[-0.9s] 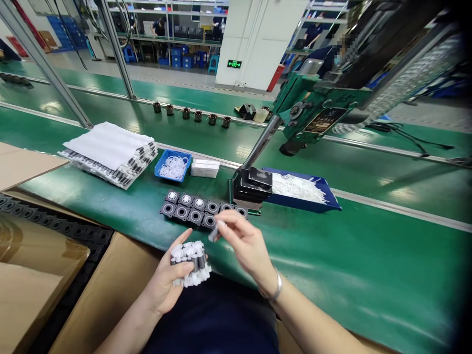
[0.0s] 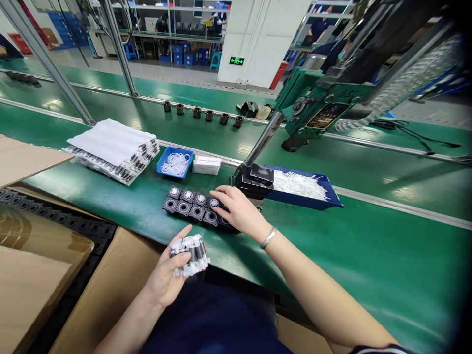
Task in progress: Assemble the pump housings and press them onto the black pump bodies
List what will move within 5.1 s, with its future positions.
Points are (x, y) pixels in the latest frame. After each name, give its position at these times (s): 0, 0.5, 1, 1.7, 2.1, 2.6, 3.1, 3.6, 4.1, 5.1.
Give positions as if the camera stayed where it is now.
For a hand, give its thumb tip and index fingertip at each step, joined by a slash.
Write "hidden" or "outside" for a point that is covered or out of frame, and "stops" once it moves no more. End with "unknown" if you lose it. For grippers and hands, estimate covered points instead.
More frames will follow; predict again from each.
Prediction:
bunch of white and black impeller rotors: (189, 256) (188, 244) (188, 243) (188, 244) (187, 238) (191, 244) (195, 242) (199, 241) (195, 247) (150, 240)
white and black impeller rotor: hidden hidden hidden (207, 248) (218, 240) (233, 200) (228, 205) stops
white and black impeller rotor: hidden hidden hidden hidden hidden hidden (209, 246) (243, 215) (245, 210) (243, 210)
left hand: (191, 251)/(189, 227) (197, 249)/(179, 222) (198, 250)/(177, 223) (205, 250)/(176, 227) (195, 242)/(174, 218) (194, 245)/(183, 222) (202, 245)/(190, 221) (205, 244)/(193, 220) (195, 242)/(194, 224) (149, 235)/(153, 221)
right hand: (215, 207)/(210, 197) (194, 263)/(206, 245) (205, 258)/(207, 252) (213, 253)/(212, 249) (228, 238)/(226, 234) (234, 199)/(233, 201) (213, 251)/(214, 242) (251, 222)/(248, 217) (235, 221)/(231, 205) (180, 206)/(180, 203)

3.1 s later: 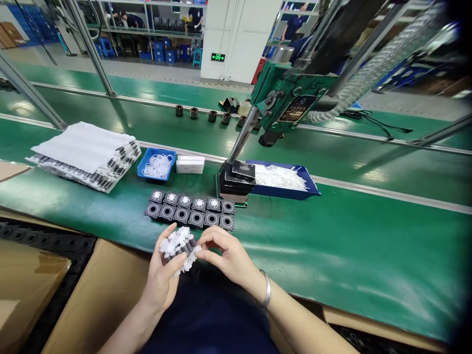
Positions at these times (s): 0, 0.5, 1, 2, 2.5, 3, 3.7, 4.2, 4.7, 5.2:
bunch of white and black impeller rotors: (179, 249) (183, 247) (179, 254) (130, 252) (130, 258) (141, 263) (144, 259) (150, 262) (148, 260) (159, 261)
white and black impeller rotor: (195, 250) (228, 214) (230, 208) stops
white and black impeller rotor: hidden hidden hidden (167, 208) (160, 209) (153, 210) stops
white and black impeller rotor: hidden hidden hidden hidden hidden (163, 249) (168, 212) stops
left hand: (185, 251)/(174, 227) (188, 250)/(177, 225) (177, 250)/(178, 229) (128, 247)/(134, 231) (128, 256)/(134, 231) (136, 260)/(150, 232) (153, 267)/(149, 231) (154, 265)/(156, 230) (153, 265)/(156, 231) (167, 277)/(161, 236)
right hand: (196, 257)/(197, 246) (234, 221)/(230, 216) (218, 222)/(213, 206) (160, 213)/(160, 209) (137, 234)/(126, 224) (148, 255)/(156, 244) (148, 267)/(140, 251) (181, 215)/(174, 209) (160, 272)/(156, 241) (175, 270)/(175, 249)

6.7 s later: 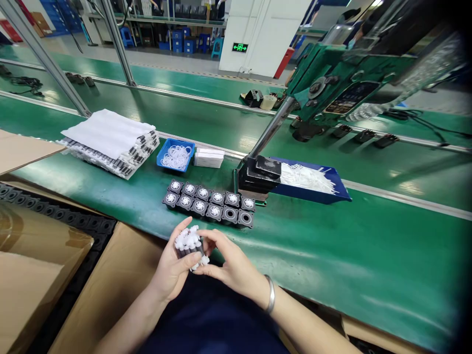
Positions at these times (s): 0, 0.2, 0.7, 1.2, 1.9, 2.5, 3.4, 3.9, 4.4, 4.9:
bunch of white and black impeller rotors: (190, 247) (192, 243) (194, 242) (194, 247) (202, 261) (176, 240) (137, 173) stops
set of twelve black pump housings: (209, 204) (209, 204) (209, 204) (209, 204) (209, 204) (209, 204) (209, 203) (219, 207) (242, 215) (243, 215)
white and black impeller rotor: (218, 196) (218, 196) (218, 196) (218, 196) (218, 196) (218, 196) (217, 196) (226, 199) (249, 207) (254, 207)
white and black impeller rotor: (232, 199) (232, 199) (232, 199) (232, 199) (232, 199) (232, 199) (231, 198) (246, 205) (261, 212) (270, 210)
white and black impeller rotor: (248, 203) (248, 203) (248, 203) (248, 203) (248, 203) (248, 203) (246, 202) (258, 206) (271, 210) (284, 215)
white and black impeller rotor: (171, 198) (171, 198) (171, 198) (171, 198) (171, 198) (171, 198) (173, 198) (182, 202) (191, 206) (199, 210)
white and black impeller rotor: (185, 202) (185, 202) (185, 202) (185, 202) (185, 202) (185, 202) (187, 201) (199, 207) (222, 216) (223, 215)
white and black impeller rotor: (199, 206) (199, 206) (199, 206) (199, 206) (199, 206) (199, 206) (201, 205) (211, 210) (234, 219) (235, 218)
white and black impeller rotor: (215, 210) (215, 210) (215, 210) (215, 210) (215, 210) (215, 210) (217, 210) (228, 214) (252, 223) (253, 222)
white and black impeller rotor: hidden hidden (214, 244) (236, 211) (235, 214) (235, 214) (234, 213) (244, 217) (271, 228) (271, 227)
white and black impeller rotor: hidden hidden hidden hidden (234, 251) (251, 218) (250, 217) (262, 222) (275, 227) (287, 231)
left hand: (199, 252)/(190, 220) (203, 250)/(192, 219) (205, 248)/(195, 218) (204, 253)/(199, 223) (210, 263)/(212, 232) (181, 240)/(179, 214) (181, 195)/(179, 167) (208, 222)/(212, 188) (226, 225)/(232, 195) (250, 183)/(247, 157)
right hand: (196, 278)/(197, 234) (202, 267)/(203, 235) (211, 254)/(212, 241) (240, 214)/(234, 209) (237, 248)/(233, 243) (263, 217)/(260, 206) (246, 222)/(258, 193) (233, 226)/(238, 196) (256, 239)/(266, 202) (343, 179)/(336, 175)

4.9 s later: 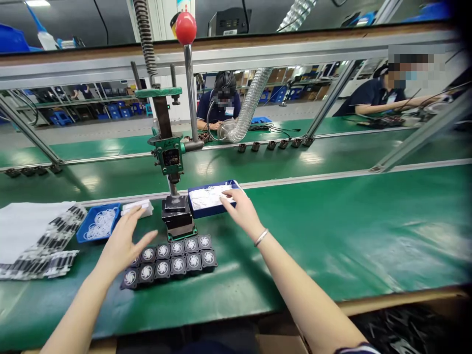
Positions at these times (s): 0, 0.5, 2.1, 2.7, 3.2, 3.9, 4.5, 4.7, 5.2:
thin white pin: hidden hidden hidden hidden hidden (213, 187) (142, 245) (146, 240) (133, 252)
left hand: (155, 232)/(149, 211) (181, 220)/(188, 192) (179, 190)/(171, 174) (179, 159)/(174, 169) (142, 192)/(139, 189) (105, 251)/(107, 248) (147, 250)/(150, 234) (130, 248)/(133, 235) (128, 251)/(129, 249)
right hand: (220, 200)/(220, 197) (250, 191)/(249, 188) (246, 194)/(246, 192) (247, 201)/(245, 196) (227, 191)/(227, 192) (210, 180)/(214, 185) (140, 238)/(154, 243) (140, 234)/(153, 237) (133, 248)/(146, 248)

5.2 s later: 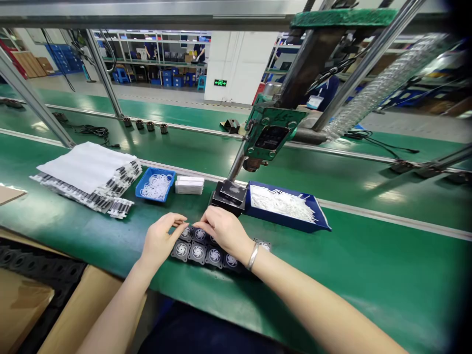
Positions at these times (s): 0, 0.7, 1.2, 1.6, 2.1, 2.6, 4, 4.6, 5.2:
thin white pin: hidden hidden hidden hidden hidden hidden (232, 224) (233, 230) (233, 236)
left hand: (185, 223)/(186, 222) (185, 228)/(191, 228) (183, 226)/(187, 222) (193, 265)/(190, 215) (195, 264)/(196, 217) (190, 255)/(191, 215) (223, 226)/(226, 217) (216, 223)/(217, 226) (218, 231)/(219, 234)
right hand: (194, 224)/(203, 227) (194, 232)/(206, 226) (198, 228)/(204, 230) (197, 234)/(204, 231) (205, 233)/(204, 225) (276, 183)/(275, 187) (243, 225)/(238, 227) (236, 231)/(235, 231) (232, 237)/(237, 240)

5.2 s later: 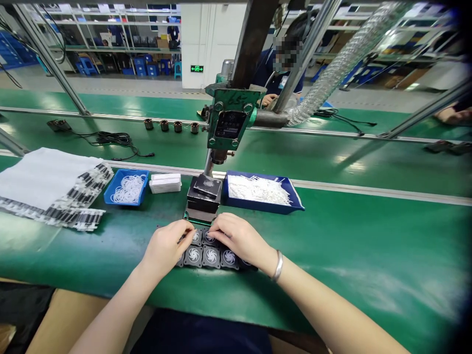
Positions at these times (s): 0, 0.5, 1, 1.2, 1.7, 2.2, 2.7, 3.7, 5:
thin white pin: hidden hidden hidden (250, 174) (226, 228) (227, 235) hidden hidden hidden
thin white pin: hidden hidden hidden hidden hidden hidden hidden (251, 202) (248, 237)
left hand: (192, 231)/(194, 234) (192, 234)/(197, 223) (191, 235)/(196, 228) (190, 234)/(196, 228) (202, 232)/(208, 225) (205, 237)/(210, 230) (207, 240)/(211, 232) (207, 237)/(213, 228) (157, 239)/(157, 237)
right hand: (208, 234)/(213, 236) (252, 176)/(252, 175) (245, 175)/(248, 174) (253, 169)/(251, 171) (226, 227)/(224, 228) (226, 242)/(231, 234) (258, 176)/(261, 177) (253, 193)/(253, 197) (246, 238)/(248, 225)

